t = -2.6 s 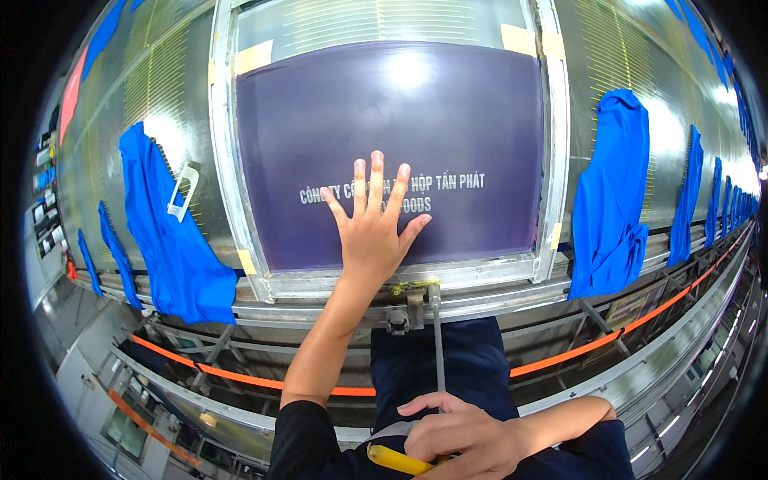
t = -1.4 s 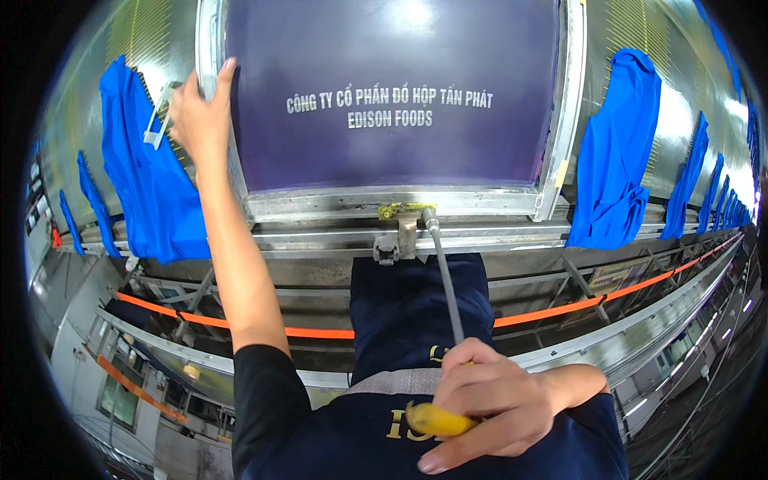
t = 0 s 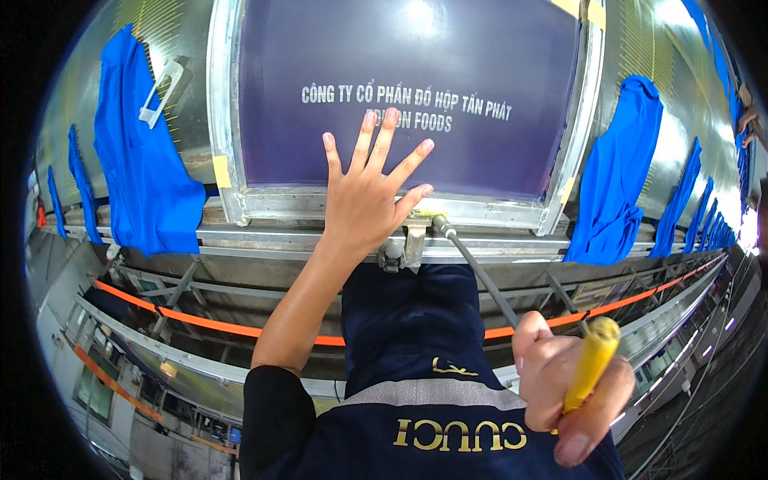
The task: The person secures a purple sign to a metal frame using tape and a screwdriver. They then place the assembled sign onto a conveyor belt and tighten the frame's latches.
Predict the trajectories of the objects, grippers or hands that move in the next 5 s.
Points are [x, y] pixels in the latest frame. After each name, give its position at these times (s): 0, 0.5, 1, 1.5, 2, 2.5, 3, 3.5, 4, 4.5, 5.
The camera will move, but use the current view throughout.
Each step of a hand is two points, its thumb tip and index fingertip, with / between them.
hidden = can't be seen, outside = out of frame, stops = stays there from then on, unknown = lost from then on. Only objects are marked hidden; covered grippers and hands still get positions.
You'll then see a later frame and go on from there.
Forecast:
yellow T-handle socket wrench: [509, 312] [475, 300] [513, 333] [523, 320] [526, 304] [538, 358] [505, 386] [519, 379] [508, 369] [485, 379] [495, 380]
left hand: [427, 190]/[430, 147] [497, 293]/[485, 287] [519, 315]/[492, 307] [525, 299]/[502, 293] [511, 290]/[500, 284] [489, 284]/[500, 257] [415, 249]/[399, 190] [413, 257]/[397, 183] [407, 254]/[394, 179] [402, 253]/[394, 184] [403, 244]/[393, 184]
right hand: [548, 466]/[557, 453] [649, 269]/[632, 155] [569, 90]/[594, 80] [563, 90]/[590, 80] [612, 262]/[667, 269] [560, 405]/[553, 379] [519, 417]/[570, 385] [518, 396]/[578, 369] [501, 385]/[576, 363] [511, 375]/[505, 388] [527, 395]/[518, 402]

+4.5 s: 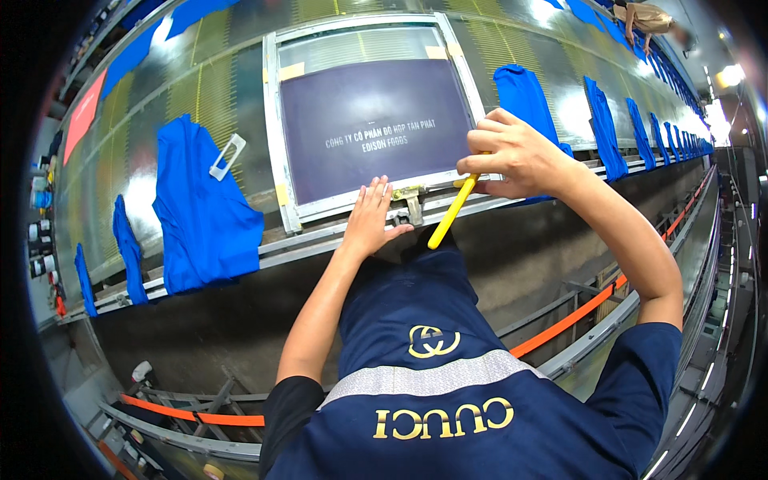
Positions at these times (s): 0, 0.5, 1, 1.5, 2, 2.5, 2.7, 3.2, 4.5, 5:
yellow T-handle socket wrench: [461, 185] [470, 189] [500, 139] [521, 137] [520, 135] [465, 184] [456, 181] [441, 180] [404, 155] [424, 174]
left hand: [409, 228]/[388, 182] [407, 214]/[388, 183] [400, 177]/[389, 162] [414, 184]/[400, 157] [408, 189]/[391, 160] [350, 215]/[334, 189] [347, 225]/[326, 197] [324, 244]/[295, 218] [417, 109]/[415, 104] [414, 131]/[417, 127]
right hand: [479, 186]/[466, 171] [504, 199]/[488, 186] [539, 141]/[541, 127] [575, 139]/[569, 136] [577, 145]/[569, 135] [505, 195]/[493, 176] [496, 189]/[482, 172] [483, 180]/[467, 167] [413, 182]/[406, 171] [434, 202]/[428, 195]

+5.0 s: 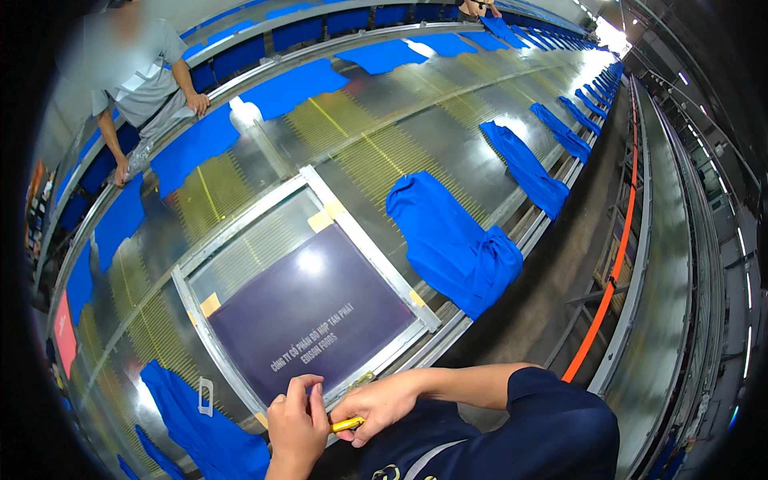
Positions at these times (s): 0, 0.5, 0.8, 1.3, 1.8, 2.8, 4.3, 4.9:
yellow T-handle socket wrench: [344, 424] [335, 431] [326, 438] [421, 388] [392, 391] [412, 386] [357, 412] [353, 410]
left hand: [318, 390]/[318, 386] [305, 393]/[298, 380] [323, 386]/[313, 376] [340, 424]/[315, 411] [333, 433]/[301, 419] [383, 371]/[376, 378] [343, 389]/[330, 377] [314, 453]/[296, 443]
right hand: [361, 447]/[356, 436] [350, 455]/[343, 446] [354, 443]/[357, 428] [437, 380]/[434, 377] [405, 394]/[403, 387] [403, 407]/[394, 401] [362, 419]/[375, 412] [359, 421]/[365, 412]

